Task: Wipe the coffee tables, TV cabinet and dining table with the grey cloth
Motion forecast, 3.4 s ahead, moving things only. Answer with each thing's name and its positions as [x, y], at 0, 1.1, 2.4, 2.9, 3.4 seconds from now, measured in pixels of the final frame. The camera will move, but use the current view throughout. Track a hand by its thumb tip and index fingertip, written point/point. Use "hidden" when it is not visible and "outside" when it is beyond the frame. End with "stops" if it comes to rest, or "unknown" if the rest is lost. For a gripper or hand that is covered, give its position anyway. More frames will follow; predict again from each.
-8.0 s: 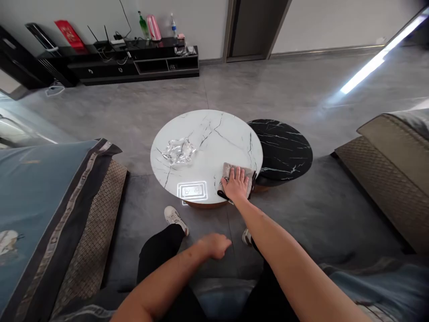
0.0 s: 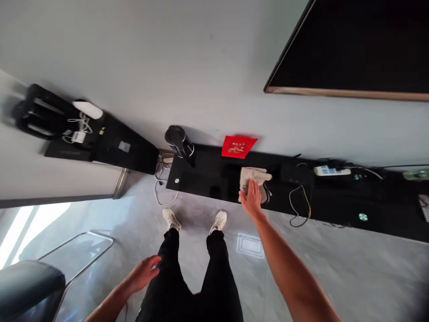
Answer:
grey cloth: [254, 182] [252, 184] [241, 182] [199, 152] [209, 154]
black kettle: [178, 141] [180, 142] [177, 150] [169, 173] [169, 175]
left hand: [160, 263]/[165, 252] [182, 151]/[180, 152] [178, 165]/[174, 166] [172, 191]/[167, 194] [171, 193]/[167, 198]
right hand: [242, 193]/[249, 182] [246, 182]/[256, 177] [233, 180]/[244, 176] [190, 156]/[193, 148] [204, 158]/[205, 149]

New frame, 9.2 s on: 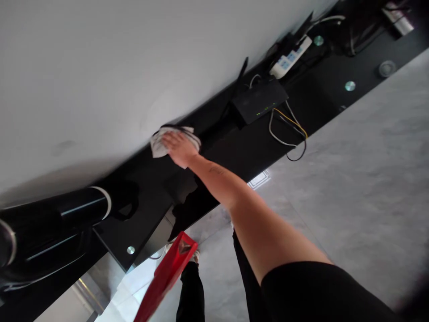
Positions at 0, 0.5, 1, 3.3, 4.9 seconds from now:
grey cloth: [174, 141] [208, 187] [272, 139] [272, 91] [336, 101]
red bag with gold lettering: hidden [172, 130] [183, 113] [246, 79] [246, 79]
bunch of yellow, grey and black router cables: [288, 131] [288, 131] [288, 131] hidden [278, 136]
right hand: [170, 152]/[163, 141] [205, 193]/[198, 183] [266, 152]/[263, 137] [269, 98]/[257, 93] [335, 113]/[326, 101]

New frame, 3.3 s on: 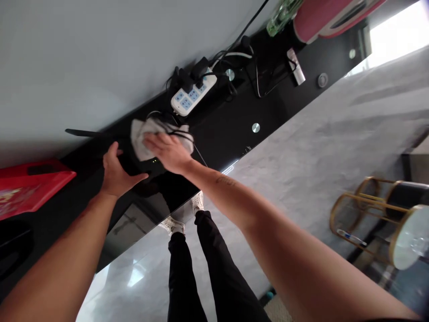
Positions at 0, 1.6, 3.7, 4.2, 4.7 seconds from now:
grey cloth: [160, 140] [232, 147] [209, 166] [193, 173] [200, 156]
left hand: [150, 176]/[113, 140] [224, 185]/[217, 182] unknown
right hand: [153, 150]/[141, 141] [231, 159]/[225, 145] [215, 176]/[201, 182] [204, 181]/[194, 192] [205, 166]/[189, 165]

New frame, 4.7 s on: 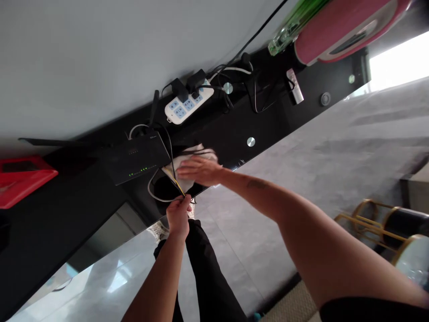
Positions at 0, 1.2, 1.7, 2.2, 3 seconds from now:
grey cloth: [190, 166] [206, 130] [218, 141] [281, 122] [273, 133]
bunch of yellow, grey and black router cables: [171, 183] [184, 181] stops
left hand: [189, 194]/[187, 205] [197, 200]/[189, 197] unknown
right hand: [195, 177]/[178, 175] [202, 141]/[196, 126] [207, 149]/[209, 131] [270, 133]/[271, 119] [266, 140]/[265, 126]

